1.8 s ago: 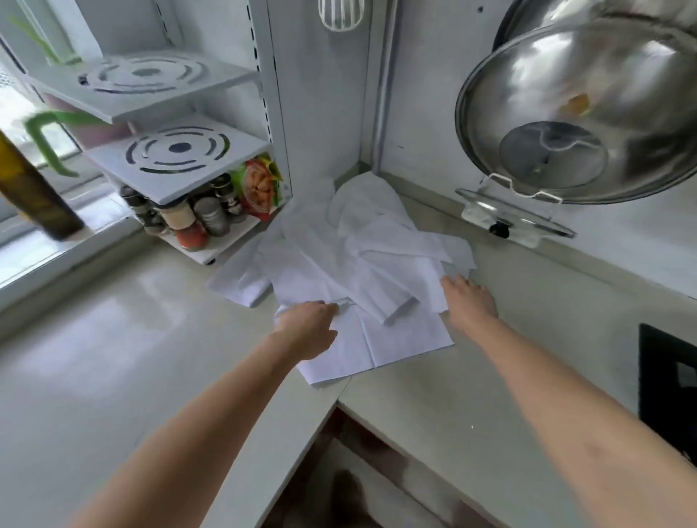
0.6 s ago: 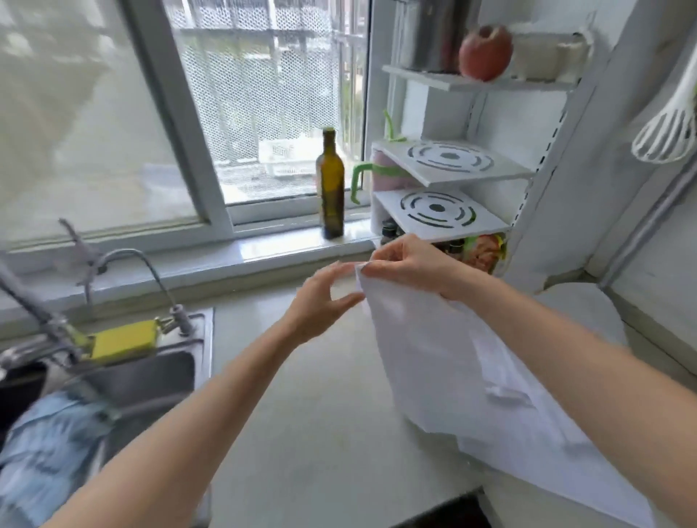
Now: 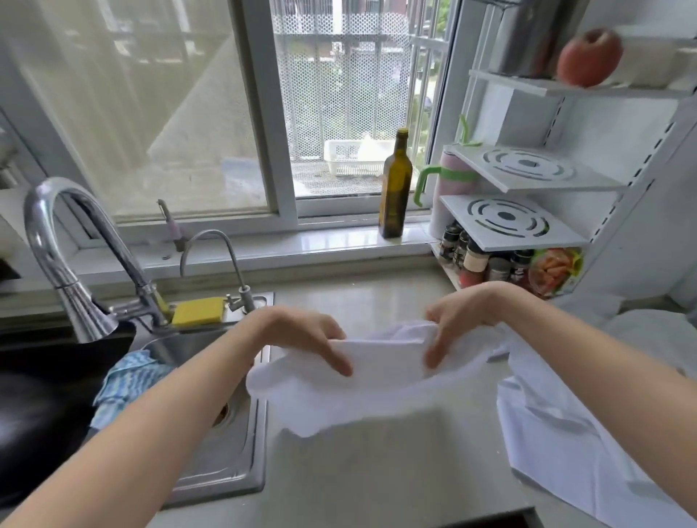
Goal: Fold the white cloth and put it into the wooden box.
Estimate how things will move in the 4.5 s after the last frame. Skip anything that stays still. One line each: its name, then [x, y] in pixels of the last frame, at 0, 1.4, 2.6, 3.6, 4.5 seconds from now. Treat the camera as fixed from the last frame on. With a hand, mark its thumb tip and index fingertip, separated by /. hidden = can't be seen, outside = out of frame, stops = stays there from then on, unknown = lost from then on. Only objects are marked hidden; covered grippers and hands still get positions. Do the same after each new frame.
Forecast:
white cloth: [370, 376] [370, 391] [387, 433] [385, 433] [386, 426]
left hand: [351, 370]/[341, 369] [314, 451]/[328, 439] [320, 391]/[315, 400] [315, 387]/[314, 386] [332, 390]/[331, 373]
right hand: [431, 368]/[436, 357] [436, 440]/[417, 427] [432, 384]/[426, 383] [435, 386]/[429, 378] [380, 422]/[381, 390]

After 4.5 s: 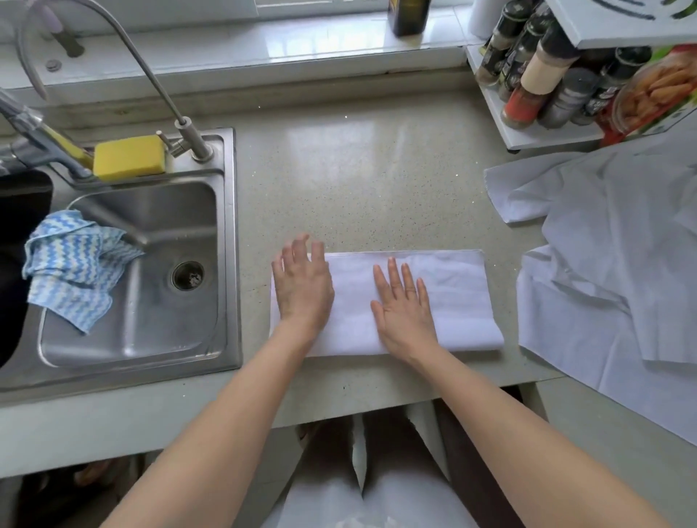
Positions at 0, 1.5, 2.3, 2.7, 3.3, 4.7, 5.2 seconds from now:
white cloth: [383, 303] [383, 303] [429, 293] [413, 304] [368, 303] [359, 303] [360, 299]
left hand: [317, 264]/[316, 243] [350, 303]/[329, 265] [434, 358]/[411, 257] [393, 315]/[377, 246] [332, 352]/[317, 281] [311, 306]/[306, 268] [347, 335]/[310, 273]
right hand: [376, 298]/[379, 262] [454, 316]/[469, 283] [518, 273]/[523, 287] [486, 257]/[503, 274] [340, 308]/[338, 290] [342, 345]/[332, 312] [420, 340]/[401, 311]

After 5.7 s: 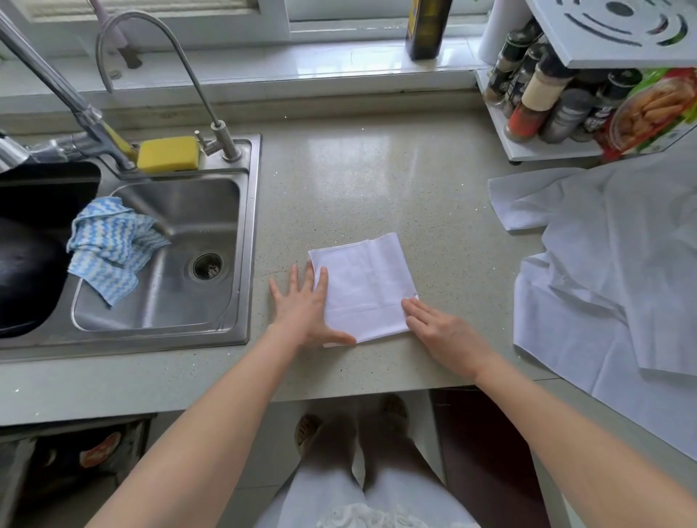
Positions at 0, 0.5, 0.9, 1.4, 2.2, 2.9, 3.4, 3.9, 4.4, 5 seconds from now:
left hand: [357, 340]/[320, 264] [356, 339]/[342, 252] [351, 337]/[343, 250] [344, 298]/[348, 267] [324, 324]/[346, 315] [321, 255]/[318, 264] [313, 260]/[317, 261] [314, 259]/[320, 261] [351, 271]/[348, 242] [331, 279]/[332, 280]
right hand: [433, 338]/[413, 325] [367, 306]/[360, 269] [410, 258]/[384, 235] [420, 306]/[415, 305] [400, 318]/[379, 317] [403, 269]/[406, 287] [407, 262]/[409, 276] [375, 256]/[384, 227] [363, 274]/[370, 241] [415, 262]/[402, 260]

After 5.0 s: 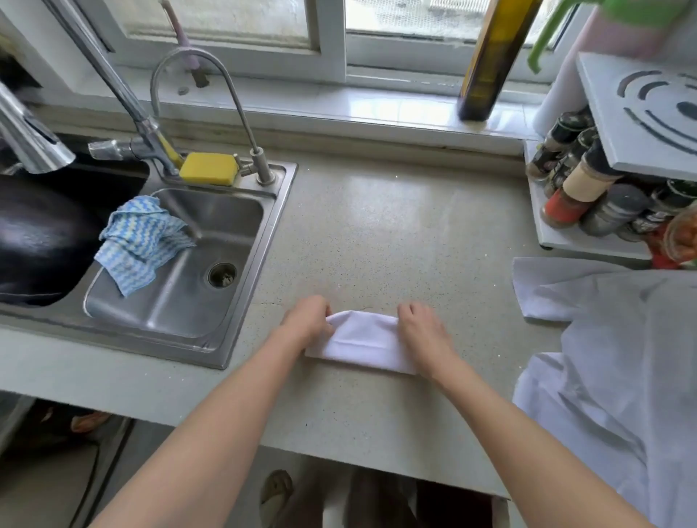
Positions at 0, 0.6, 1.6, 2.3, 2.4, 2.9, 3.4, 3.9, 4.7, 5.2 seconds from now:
white cloth: [365, 341] [61, 498] hidden hidden outside outside outside hidden hidden hidden
left hand: [324, 323]/[325, 325] outside unknown
right hand: [414, 326]/[402, 320] [142, 445]/[142, 448] outside outside outside outside outside outside outside outside

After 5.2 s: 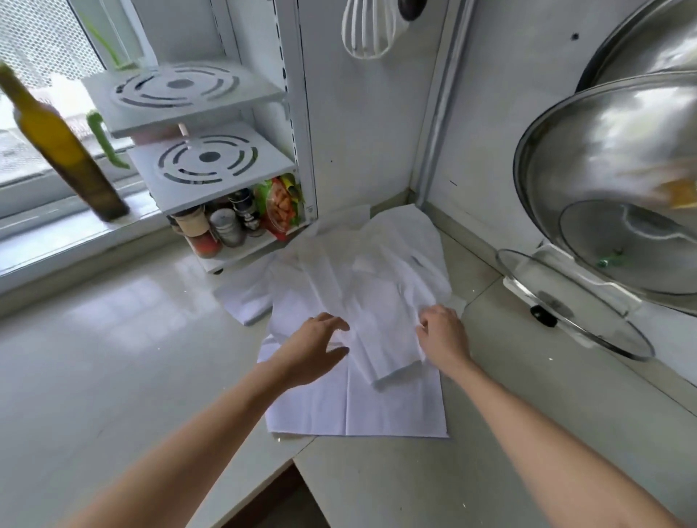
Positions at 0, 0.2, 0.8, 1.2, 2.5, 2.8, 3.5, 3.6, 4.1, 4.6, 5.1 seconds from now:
white cloth: [405, 292] [386, 310] outside outside outside [50, 418] outside [55, 519] [80, 498] [83, 493] [85, 490]
left hand: [348, 343]/[349, 323] [344, 316]/[340, 280] outside/[5, 335] outside outside outside/[43, 501] outside [12, 508]/outside [25, 473]/[30, 475] [30, 466]/[27, 471] [2, 488]/[22, 473]
right hand: [421, 325]/[422, 330] [376, 268]/[389, 284] [55, 262]/[59, 279] outside [109, 366]/[68, 349] [184, 426]/[140, 418] [166, 440]/[164, 457] [169, 420]/[153, 430] [138, 405]/[140, 410] [150, 399]/[141, 402] [148, 395]/[147, 395]

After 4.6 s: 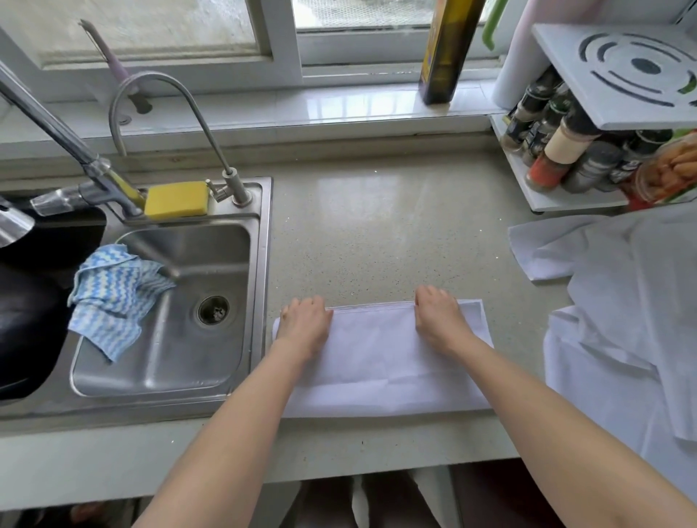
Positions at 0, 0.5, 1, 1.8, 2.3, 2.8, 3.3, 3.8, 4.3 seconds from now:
white cloth: [379, 359] [381, 357] [381, 356] [384, 357] [384, 357] [384, 357] [384, 357] [384, 357] [430, 353]
left hand: [328, 305]/[316, 304] [310, 311]/[317, 305] [310, 307]/[318, 302] [366, 352]/[362, 318] [367, 355]/[358, 319] [363, 359]/[356, 322] [360, 371]/[345, 315] [384, 403]/[375, 307] [428, 411]/[413, 307]
right hand: [425, 304]/[417, 302] [423, 299]/[418, 298] [425, 301]/[418, 298] [387, 343]/[385, 310] [416, 362]/[422, 326] [391, 365]/[398, 329] [395, 362]/[402, 324] [457, 348]/[497, 343] [519, 334]/[541, 360]

